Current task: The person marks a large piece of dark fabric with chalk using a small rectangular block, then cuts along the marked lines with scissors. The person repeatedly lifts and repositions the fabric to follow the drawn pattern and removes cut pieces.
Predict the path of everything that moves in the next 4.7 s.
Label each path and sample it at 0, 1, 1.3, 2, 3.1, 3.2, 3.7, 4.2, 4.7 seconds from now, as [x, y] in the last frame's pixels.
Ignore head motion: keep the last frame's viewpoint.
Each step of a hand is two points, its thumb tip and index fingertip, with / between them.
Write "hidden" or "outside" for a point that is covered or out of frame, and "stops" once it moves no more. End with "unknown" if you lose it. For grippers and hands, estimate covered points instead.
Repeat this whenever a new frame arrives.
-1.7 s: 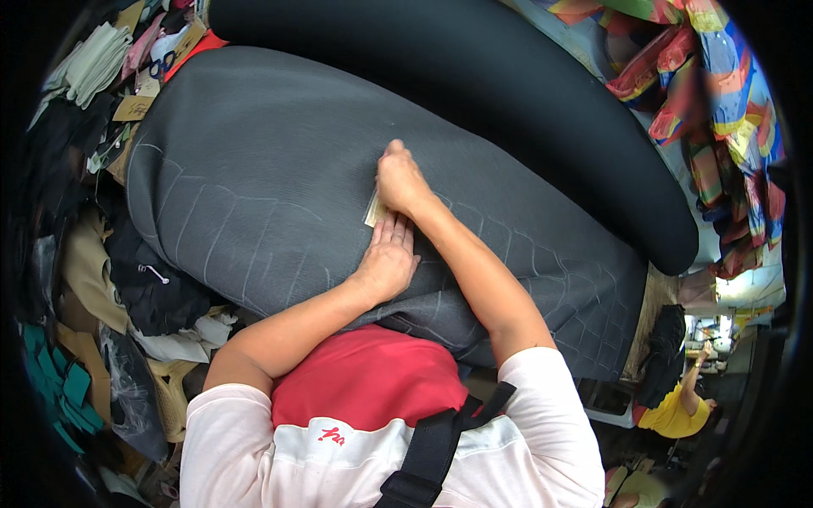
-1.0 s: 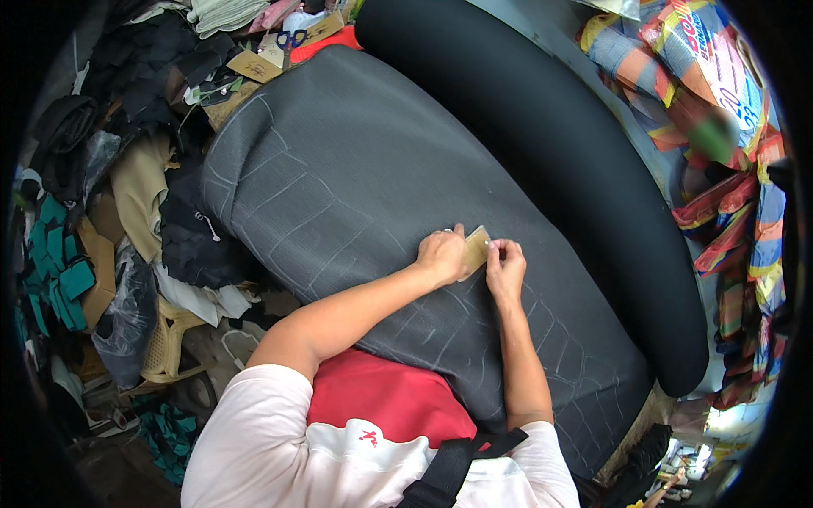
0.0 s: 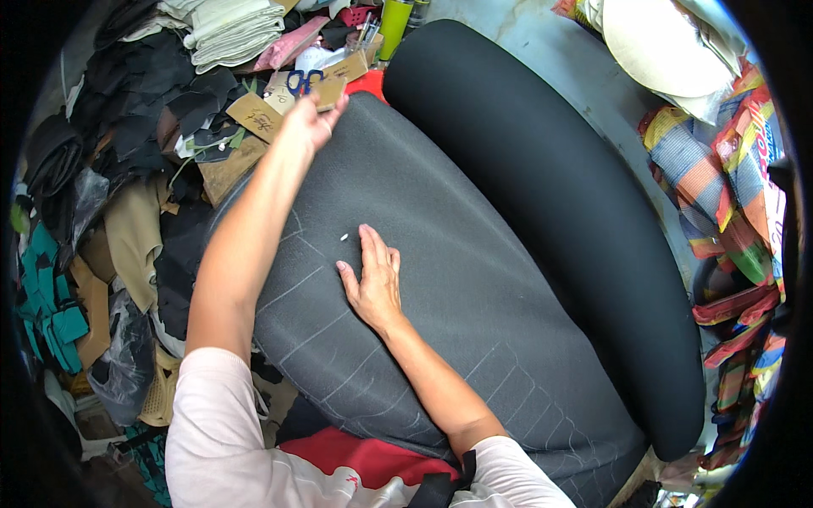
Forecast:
blue-handled scissors: [302, 85] [302, 85] [294, 91] [408, 220] [598, 453] [586, 445] [540, 500] outside outside
chalk-marked dark gray fabric sheet: [426, 298] [426, 298] [426, 298] [426, 298] [446, 344] [448, 342] [417, 366] [425, 373] [465, 381]
large black fabric roll: [578, 203] [578, 203] [578, 203] [578, 203] [578, 203] [578, 203] [578, 203] [592, 300] [621, 397]
left hand: [315, 93]/[327, 89] [314, 66]/[315, 77] [300, 117]/[288, 112] [352, 230]/[361, 211] [241, 211]/[245, 208] [218, 153]/[223, 172] [215, 156]/[172, 119] [566, 347]/[626, 315] [477, 462]/[523, 427]
right hand: [341, 264]/[362, 228] [343, 274]/[353, 244] [341, 274]/[349, 250] [381, 263]/[406, 235] [588, 456]/[592, 465] [577, 447]/[583, 455] [542, 492]/[547, 495] outside outside

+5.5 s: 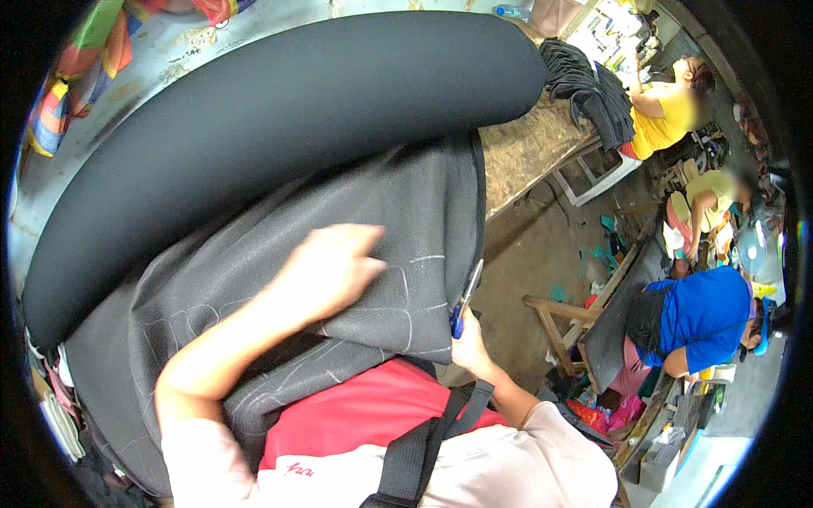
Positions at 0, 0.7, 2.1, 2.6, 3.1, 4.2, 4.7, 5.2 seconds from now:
blue-handled scissors: [462, 306] [543, 227] [562, 215] [527, 216] [530, 221] [531, 220] [507, 220] [496, 219]
chalk-marked dark gray fabric sheet: [292, 292] [328, 283] [324, 260] stops
left hand: [372, 265]/[370, 228] [364, 268]/[385, 197] [422, 299]/[449, 247] [424, 300]/[450, 252] [426, 298]/[442, 259] stops
right hand: [434, 326]/[445, 299] [550, 244]/[548, 236] [585, 249]/[559, 222] [555, 243]/[534, 221] [545, 237]/[539, 229] [550, 241]/[537, 227] [520, 239]/[524, 226] [516, 242]/[499, 218]

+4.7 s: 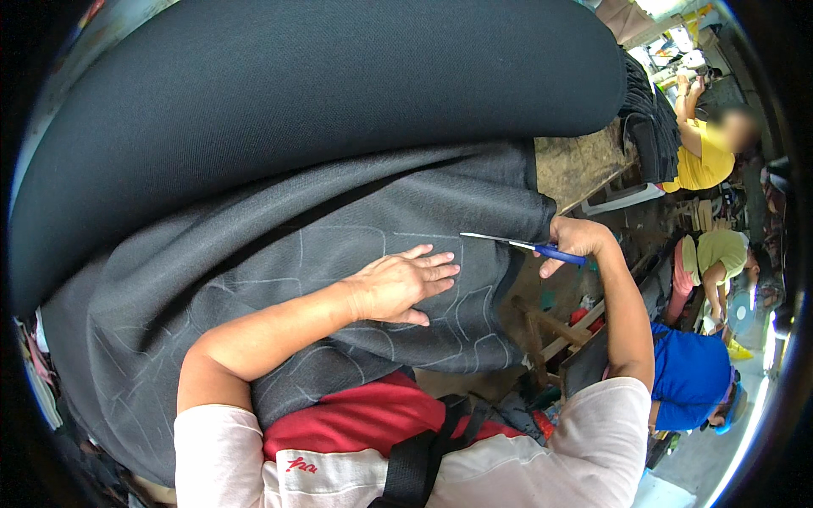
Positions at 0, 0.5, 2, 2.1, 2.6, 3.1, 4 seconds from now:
blue-handled scissors: [528, 246] [517, 244] [493, 253] [494, 254] [478, 257] [455, 261] [473, 260]
chalk-marked dark gray fabric sheet: [302, 267] [302, 267] [302, 267] [302, 267] [302, 267] [302, 267] [284, 315]
left hand: [420, 325]/[449, 282] [423, 323]/[451, 282] [446, 340]/[467, 294] [445, 341]/[467, 296] [446, 341]/[469, 297] [446, 342]/[469, 298] [425, 377]/[422, 313]
right hand: [539, 276]/[544, 256] [535, 283]/[520, 240] [511, 288]/[498, 231] [510, 289]/[497, 234] [491, 294]/[499, 265] [471, 298]/[480, 269] [496, 297]/[501, 265]

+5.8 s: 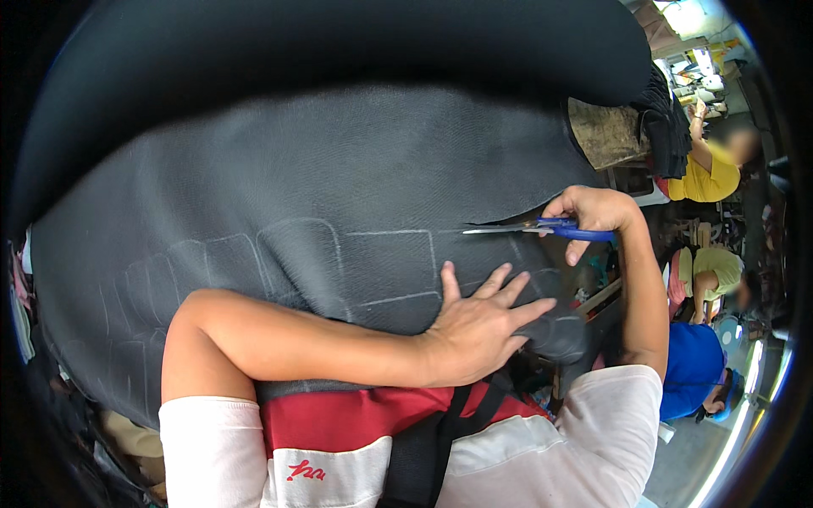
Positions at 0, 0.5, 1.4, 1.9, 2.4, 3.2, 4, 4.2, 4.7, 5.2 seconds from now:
blue-handled scissors: [544, 229] [560, 233] [545, 227] [520, 218] [509, 218] [493, 219] [462, 226] [472, 223] [452, 227] [431, 227]
chalk-marked dark gray fabric sheet: [318, 235] [323, 234] [319, 236] [319, 236] [319, 236] [319, 236] [305, 236] [302, 237] [300, 247] [294, 247]
right hand: [565, 267]/[548, 236] [575, 266]/[575, 237] [564, 261]/[556, 237] [539, 252]/[535, 228] [531, 252]/[529, 229] [515, 254]/[523, 230] [483, 261]/[494, 239] [502, 263]/[487, 231] [481, 268]/[487, 239] [462, 272]/[469, 239]

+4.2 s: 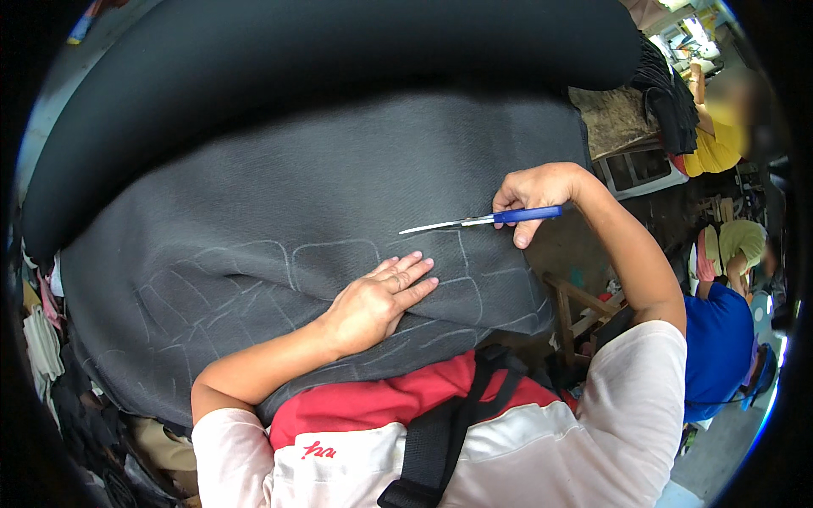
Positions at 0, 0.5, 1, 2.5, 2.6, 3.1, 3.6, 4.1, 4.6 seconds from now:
blue-handled scissors: [485, 220] [466, 225] [445, 227] [407, 221] [392, 220] [394, 218] [367, 219] [341, 223] [303, 226]
chalk-marked dark gray fabric sheet: [324, 248] [323, 258] [319, 258] [289, 258] [288, 258] [291, 257] [284, 252] [268, 247] [253, 257]
left hand: [405, 304]/[432, 279] [410, 304]/[440, 284] [418, 306]/[445, 287] [434, 312]/[466, 286] [435, 310]/[467, 284] [434, 311]/[469, 284] [434, 303]/[467, 280] [438, 294]/[470, 277] [443, 292]/[473, 272]
right hand: [518, 255]/[502, 227] [497, 261]/[502, 234] [478, 267]/[483, 236] [444, 267]/[443, 231] [432, 268]/[426, 235] [437, 263]/[428, 226] [412, 266]/[405, 226] [377, 274]/[373, 233] [339, 280]/[334, 237]

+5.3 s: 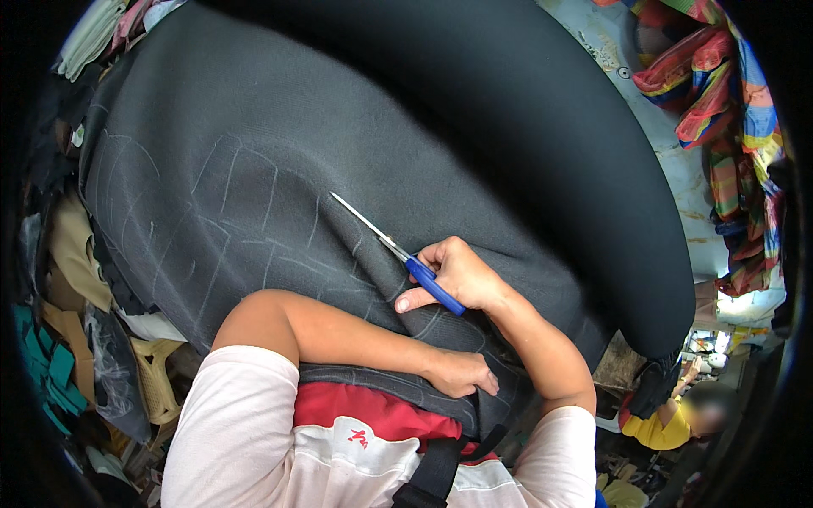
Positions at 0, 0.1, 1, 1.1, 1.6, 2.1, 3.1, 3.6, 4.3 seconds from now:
blue-handled scissors: [403, 257] [397, 251] [551, 288] [525, 293] [630, 309] [662, 265] [542, 295] [528, 255] [511, 232]
chalk-marked dark gray fabric sheet: [324, 216] [324, 215] [410, 257] [410, 257] [484, 269] [458, 201] [414, 205] [414, 205] [405, 178]
large black fabric roll: [508, 89] [508, 89] [507, 99] [510, 107] [558, 135] [555, 86] [521, 77] stops
left hand: [466, 391]/[494, 393] [466, 391]/[493, 392] outside/[264, 43] outside/[294, 46] outside/[338, 31] [501, 48]/[462, 69] [405, 339]/[457, 265] [479, 326]/[489, 305] [478, 335]/[494, 308]
right hand: [397, 311]/[419, 281] [390, 306]/[414, 278] [532, 301]/[567, 290] [507, 313]/[529, 297] [622, 282]/[628, 299] [660, 246]/[658, 255] [530, 313]/[550, 301] [529, 280]/[532, 274] [516, 257]/[523, 251]

